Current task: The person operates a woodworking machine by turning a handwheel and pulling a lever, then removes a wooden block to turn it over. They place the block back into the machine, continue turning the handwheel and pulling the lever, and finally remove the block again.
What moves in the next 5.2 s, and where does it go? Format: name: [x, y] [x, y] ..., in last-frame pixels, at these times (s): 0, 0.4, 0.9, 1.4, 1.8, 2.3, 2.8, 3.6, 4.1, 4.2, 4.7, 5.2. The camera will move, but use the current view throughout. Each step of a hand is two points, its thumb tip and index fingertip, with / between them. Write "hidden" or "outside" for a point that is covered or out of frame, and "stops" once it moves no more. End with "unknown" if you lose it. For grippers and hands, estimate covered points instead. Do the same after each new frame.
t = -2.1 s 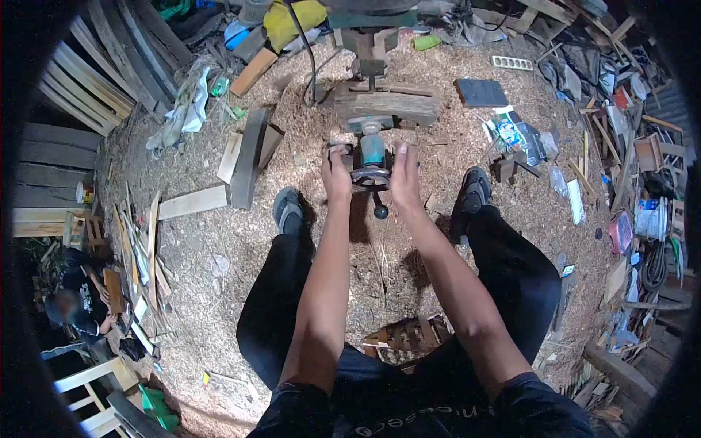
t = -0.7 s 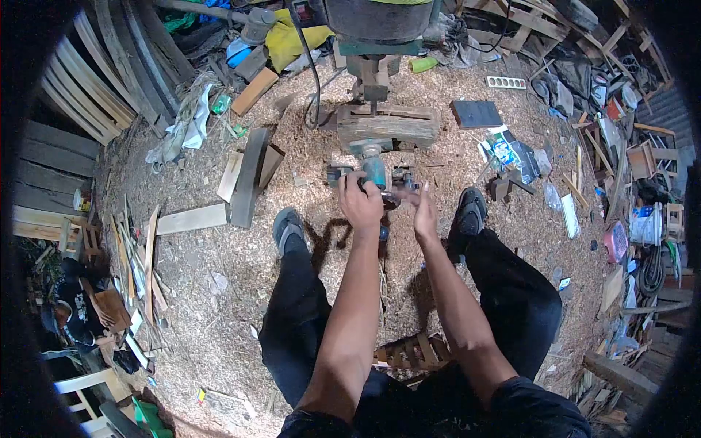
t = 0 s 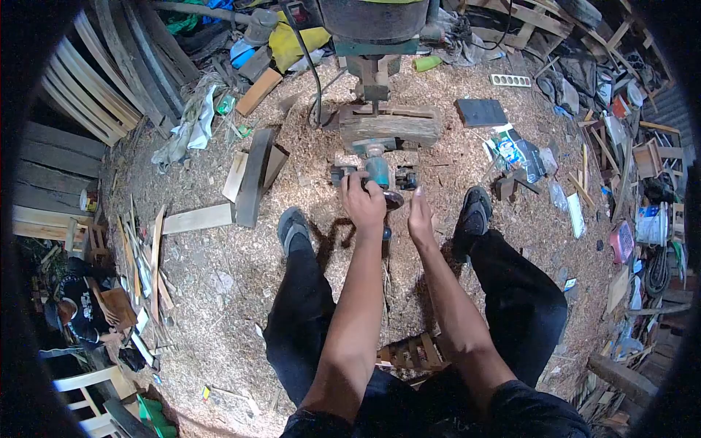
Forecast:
long green lever with black grip: hidden hidden hidden [436, 0] [436, 0] [436, 0] [436, 0] [436, 0] [436, 0] [436, 0] outside outside
left hand: [368, 183]/[364, 175] [368, 183]/[365, 175] [355, 183]/[358, 172] [342, 187]/[352, 180] [396, 228]/[348, 202] [369, 218]/[346, 191] [322, 127]/[305, 99] [268, 0]/outside unknown
right hand: [437, 188]/[420, 184] [413, 184]/[409, 194] [387, 181]/[391, 181] [407, 191]/[403, 189] [408, 218]/[407, 218] [416, 205]/[415, 202] [444, 139]/[450, 114] outside unknown

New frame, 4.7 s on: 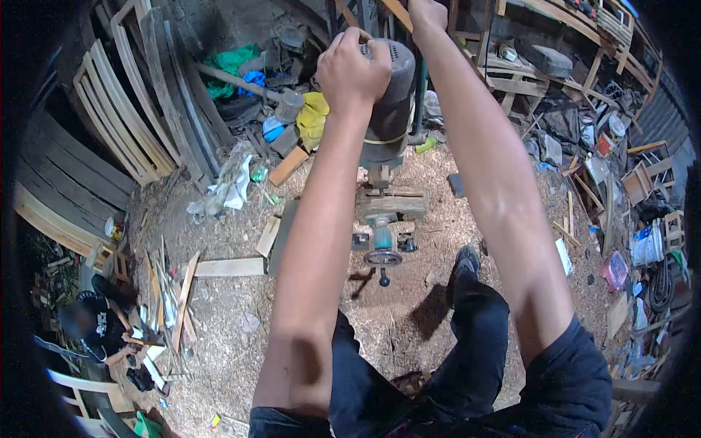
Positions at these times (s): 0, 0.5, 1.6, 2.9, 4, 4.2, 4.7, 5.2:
long green lever with black grip: [419, 77] [426, 89] [431, 185] [421, 92] [421, 92] [421, 92] [421, 92] [419, 63]
metal lever with black ball knob: [383, 276] [383, 276] [383, 276] [383, 276] [385, 273] [387, 275] [388, 274] [395, 289]
left hand: [373, 42]/[366, 42] [373, 50]/[367, 52] [374, 65]/[368, 72] [345, 124]/[330, 106] [366, 279]/[363, 253] [366, 278]/[363, 253] [367, 275]/[369, 257] [385, 65]/[362, 45]
right hand: outside/[418, 9] [450, 1]/[424, 13] [453, 232]/[441, 241] [411, 188]/[428, 167] [386, 282]/[401, 248] [387, 284]/[404, 248] [391, 278]/[400, 249] [409, 23]/[432, 15]

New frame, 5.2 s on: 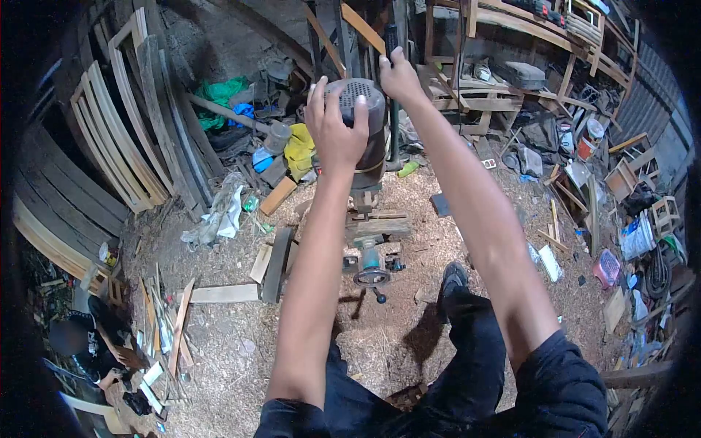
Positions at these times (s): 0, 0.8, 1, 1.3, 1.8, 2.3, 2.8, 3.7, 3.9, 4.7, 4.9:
long green lever with black grip: [393, 93] [395, 119] [395, 119] [395, 119] [395, 119] [395, 119] [395, 119] [401, 119] [404, 118] [409, 226] [410, 227]
left hand: [357, 101]/[338, 85] [367, 294]/[359, 266] [363, 293]/[359, 266] [364, 294]/[361, 266] [368, 296]/[362, 266] [334, 227]/[322, 205] [337, 89]/[344, 79] [335, 102]/[348, 96] [335, 104]/[348, 98] [338, 123]/[350, 117] [339, 121]/[348, 117]
right hand: [380, 59]/[401, 49] [378, 303]/[389, 266] [376, 301]/[386, 267] [385, 298]/[390, 266] [390, 297]/[389, 268] [390, 227]/[409, 186] [376, 46]/[406, 35] [416, 48]/[395, 53] [418, 65]/[401, 69] [419, 270]/[413, 272] [412, 271]/[411, 246]

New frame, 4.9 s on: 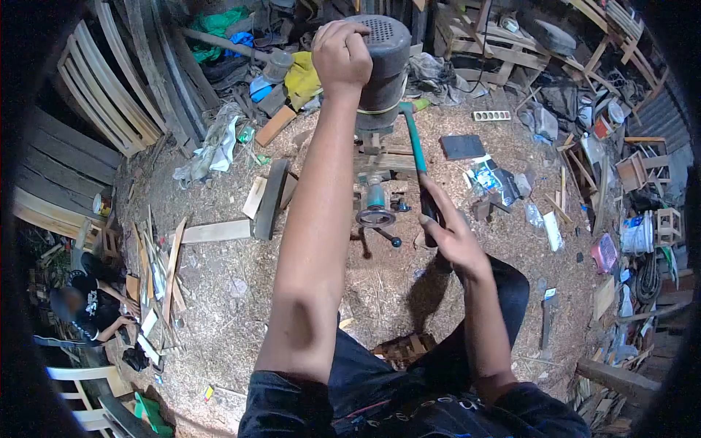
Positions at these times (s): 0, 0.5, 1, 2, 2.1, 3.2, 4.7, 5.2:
long green lever with black grip: [421, 166] [410, 163] [416, 168] [413, 18] [412, 19] [413, 55] [412, 16] [420, 23]
left hand: [353, 34]/[364, 32] [345, 165]/[331, 146] [349, 180]/[344, 161] [348, 4]/outside [348, 3]/outside [371, 237]/[364, 206] outside outside
right hand: [424, 220]/[426, 190] [409, 225]/[423, 201] [416, 217]/[424, 200] outside outside [399, 243]/[399, 242] outside outside

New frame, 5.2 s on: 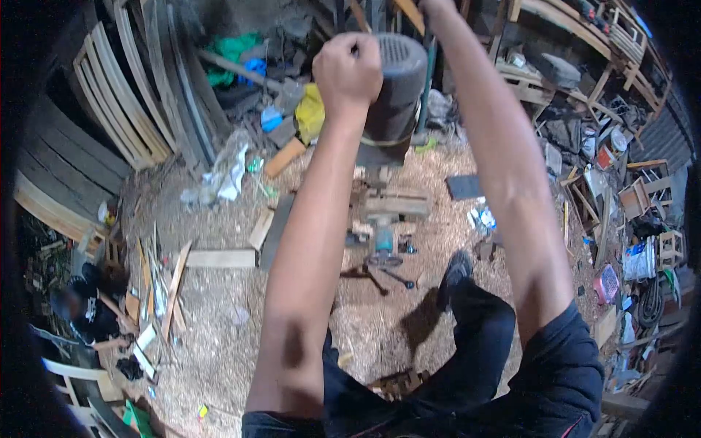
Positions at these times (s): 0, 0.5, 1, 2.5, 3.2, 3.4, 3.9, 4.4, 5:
long green lever with black grip: [430, 66] [431, 88] [436, 100] [432, 185] [420, 66] [418, 67] [419, 80] stops
left hand: [367, 37]/[368, 39] [367, 52]/[369, 50] [366, 57]/[376, 55] [362, 98]/[360, 83] [350, 20]/[364, 29] [347, 17]/[363, 23] [346, 189]/[338, 169] [382, 279]/[372, 249] [383, 284]/[376, 251]
right hand: outside outside/[442, 10] [475, 20]/[449, 19] [457, 233]/[436, 229] [426, 17]/[434, 19] [418, 16]/[428, 20] [436, 161]/[449, 150] [409, 290]/[407, 278] [412, 287]/[411, 284]

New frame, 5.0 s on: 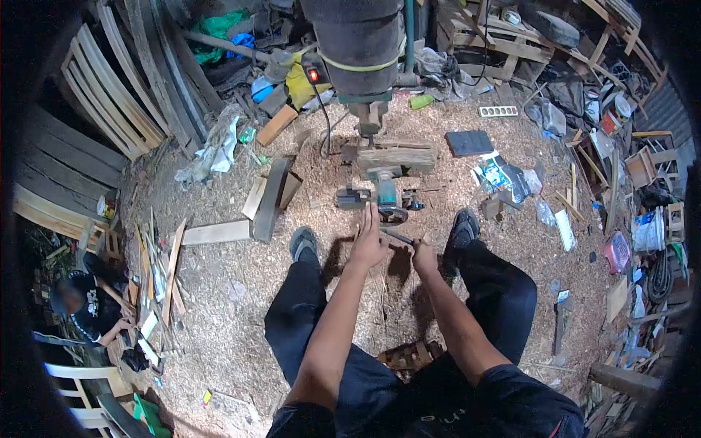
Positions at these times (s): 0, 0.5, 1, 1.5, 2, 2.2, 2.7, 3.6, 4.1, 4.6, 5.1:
long green lever with black grip: [410, 36] [410, 36] [410, 36] [410, 36] [410, 36] [410, 36] [419, 39] [443, 75] [424, 169] [417, 42] [410, 27]
left hand: [381, 240]/[371, 202] [384, 236]/[370, 201] [378, 233]/[369, 201] [308, 78]/[297, 66] outside outside outside outside [352, 3]/[362, 6] outside outside
right hand: [415, 246]/[413, 244] [403, 240]/[412, 245] [408, 237]/[415, 235] [438, 90]/[446, 88] outside outside outside outside/[440, 10] [437, 212]/[428, 221] outside outside

